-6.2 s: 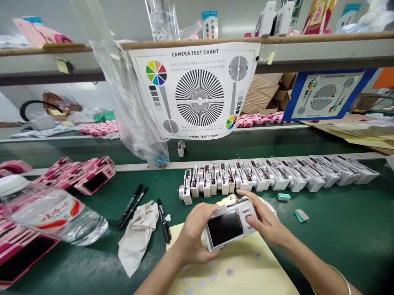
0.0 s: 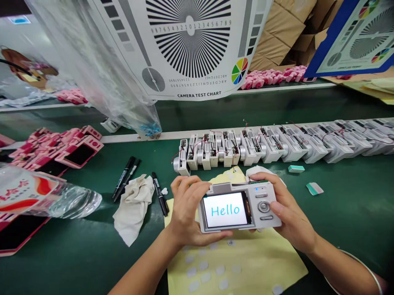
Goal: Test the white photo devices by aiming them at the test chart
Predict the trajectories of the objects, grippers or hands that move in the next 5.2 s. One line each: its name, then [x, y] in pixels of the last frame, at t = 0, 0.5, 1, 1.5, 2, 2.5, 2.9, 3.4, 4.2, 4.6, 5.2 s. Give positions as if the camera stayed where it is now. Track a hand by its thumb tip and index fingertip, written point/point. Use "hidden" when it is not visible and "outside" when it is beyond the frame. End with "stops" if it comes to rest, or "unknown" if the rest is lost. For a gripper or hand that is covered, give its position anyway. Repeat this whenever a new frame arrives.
white digital camera with flip screen: [239, 207] [232, 195] [230, 192] [231, 194] [231, 194] [232, 195] [232, 195] [232, 194] [232, 194] [235, 198] [235, 197]
left hand: [232, 231]/[216, 189] [228, 213]/[212, 180] [223, 205]/[213, 176] [223, 206]/[214, 181] [224, 206]/[214, 180] [223, 205]/[213, 180] [223, 205]/[213, 180] [222, 205]/[214, 180] [223, 204]/[214, 180] [225, 207]/[217, 183] [226, 207]/[217, 182]
right hand: [266, 201]/[252, 179] [251, 199]/[247, 174] [246, 195]/[244, 172] [247, 196]/[244, 171] [246, 196]/[243, 169] [246, 188]/[243, 172] [247, 187]/[243, 169] [247, 186]/[242, 168] [247, 187]/[243, 170] [247, 184]/[243, 174] [247, 185]/[244, 175]

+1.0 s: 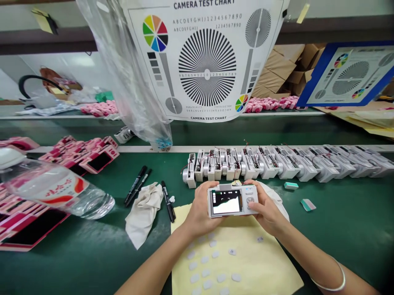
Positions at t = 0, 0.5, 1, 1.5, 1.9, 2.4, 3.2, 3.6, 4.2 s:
right hand: [246, 203]/[245, 184] [247, 204]/[244, 183] [246, 204]/[244, 182] [247, 197]/[244, 184] stops

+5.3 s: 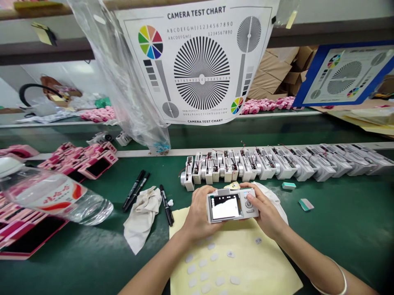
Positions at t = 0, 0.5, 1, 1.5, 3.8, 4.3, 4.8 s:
white digital camera with flip screen: [232, 206] [232, 205] [232, 205] [229, 213] [196, 230] [209, 237] [199, 235]
left hand: [225, 215]/[217, 192] [224, 216]/[217, 192] [224, 216]/[217, 192] [217, 225]/[220, 201] [180, 222]/[203, 201] [180, 212]/[202, 202] [170, 197]/[204, 198]
right hand: [245, 193]/[241, 185] [245, 192]/[240, 185] [244, 192]/[240, 185] [237, 201]/[233, 194] unknown

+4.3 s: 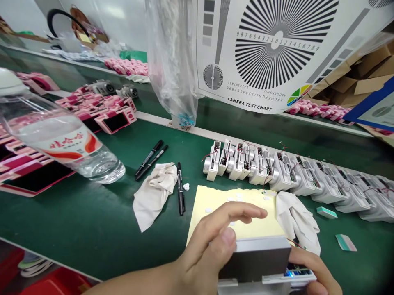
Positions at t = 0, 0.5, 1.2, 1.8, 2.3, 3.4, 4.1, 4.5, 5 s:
white digital camera with flip screen: [262, 270] [261, 273] [284, 260] [276, 255] [278, 251] [270, 245] [266, 236] outside outside
left hand: [233, 225]/[260, 216] [217, 195]/[253, 207] [250, 257]/[264, 237] [245, 247]/[248, 240] [248, 225]/[253, 235] [242, 224]/[243, 233] [242, 225]/[241, 225] [235, 205]/[231, 210] [238, 205]/[231, 210]

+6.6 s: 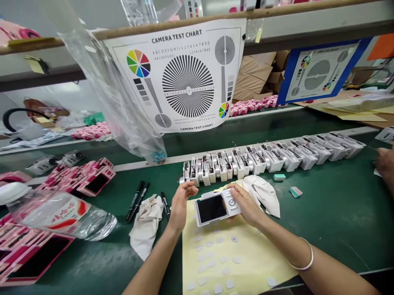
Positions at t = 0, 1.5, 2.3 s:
white digital camera with flip screen: [217, 207] [230, 292] hidden
left hand: [184, 188]/[195, 184] [190, 269]/[193, 263] unknown
right hand: [228, 189]/[225, 191] [270, 241]/[253, 232] unknown

